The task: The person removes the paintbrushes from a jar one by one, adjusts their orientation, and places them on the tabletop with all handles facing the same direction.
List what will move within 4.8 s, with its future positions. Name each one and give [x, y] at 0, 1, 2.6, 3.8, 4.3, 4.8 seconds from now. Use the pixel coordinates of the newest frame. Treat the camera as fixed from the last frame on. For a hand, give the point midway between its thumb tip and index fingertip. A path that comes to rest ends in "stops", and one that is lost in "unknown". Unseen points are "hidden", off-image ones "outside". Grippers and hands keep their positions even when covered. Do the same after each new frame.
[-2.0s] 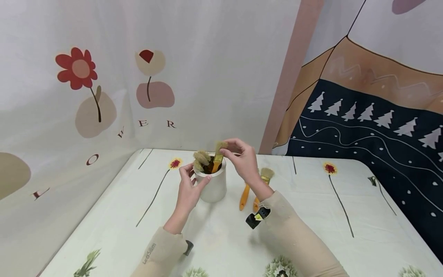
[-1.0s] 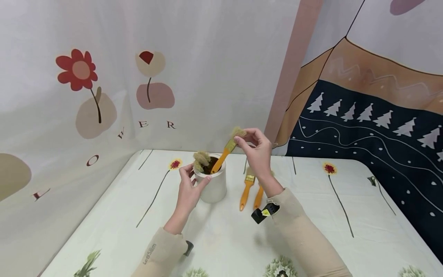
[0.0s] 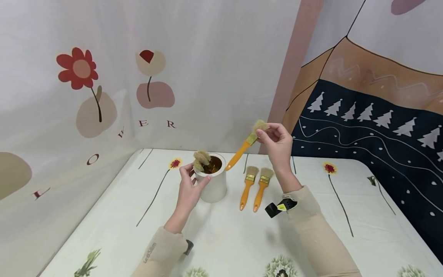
narrow orange-handled paintbrush: [246, 145] [261, 151] [273, 170] [274, 183] [274, 187] [274, 188]
right hand: [255, 128] [271, 135] [282, 152] [279, 167] [277, 172] [276, 174]

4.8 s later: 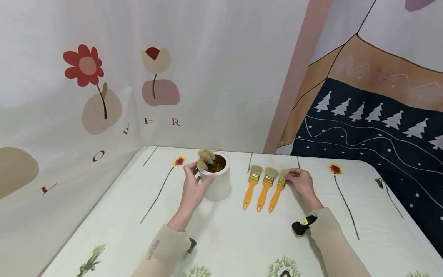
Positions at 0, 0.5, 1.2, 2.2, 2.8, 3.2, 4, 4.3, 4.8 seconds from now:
right hand: [280, 174] [281, 173] [282, 167] [273, 162] [264, 161] [258, 159] [245, 156] [237, 156] [219, 156]

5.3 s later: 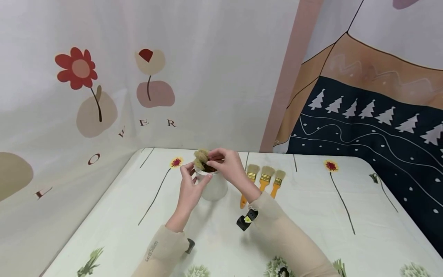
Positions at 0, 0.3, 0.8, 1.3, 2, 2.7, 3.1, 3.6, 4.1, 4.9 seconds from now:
wide orange-handled paintbrush: [203, 157] [203, 157] [203, 158] [204, 158] [210, 157] [217, 150] [222, 143] [234, 140] [245, 139] [259, 142]
right hand: [201, 159] [199, 161] [202, 159] [202, 157] [208, 148] [219, 136] [228, 129] [242, 125] [254, 126] [269, 127]

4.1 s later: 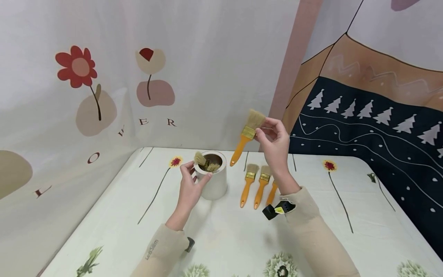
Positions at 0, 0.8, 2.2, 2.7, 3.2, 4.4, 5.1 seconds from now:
wide orange-handled paintbrush: [245, 138] [258, 141] [283, 164] [286, 174] [287, 180] [286, 186] [286, 188]
right hand: [254, 125] [269, 127] [291, 149] [294, 160] [294, 166] [291, 175] [293, 172]

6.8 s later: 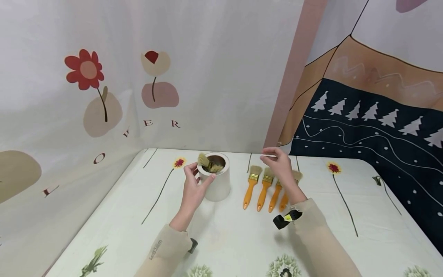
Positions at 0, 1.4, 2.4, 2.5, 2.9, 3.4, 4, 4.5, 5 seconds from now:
orange-handled paintbrush with pale bristles: [215, 168] [215, 168] [215, 168] [215, 168] [216, 167] [217, 165] [220, 162] [228, 154] [245, 148]
right hand: [257, 154] [216, 163] [211, 170] [211, 170] [212, 166] [216, 158] [225, 147] [239, 138] [258, 132]

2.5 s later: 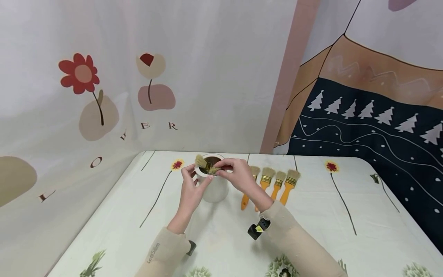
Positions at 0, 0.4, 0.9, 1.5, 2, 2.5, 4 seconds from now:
orange-handled paintbrush with pale bristles: [213, 169] [213, 168] [215, 166] [217, 163] [225, 155] [242, 148] [291, 160]
right hand: [208, 171] [209, 167] [213, 159] [222, 149] [235, 139] [254, 132] [303, 142]

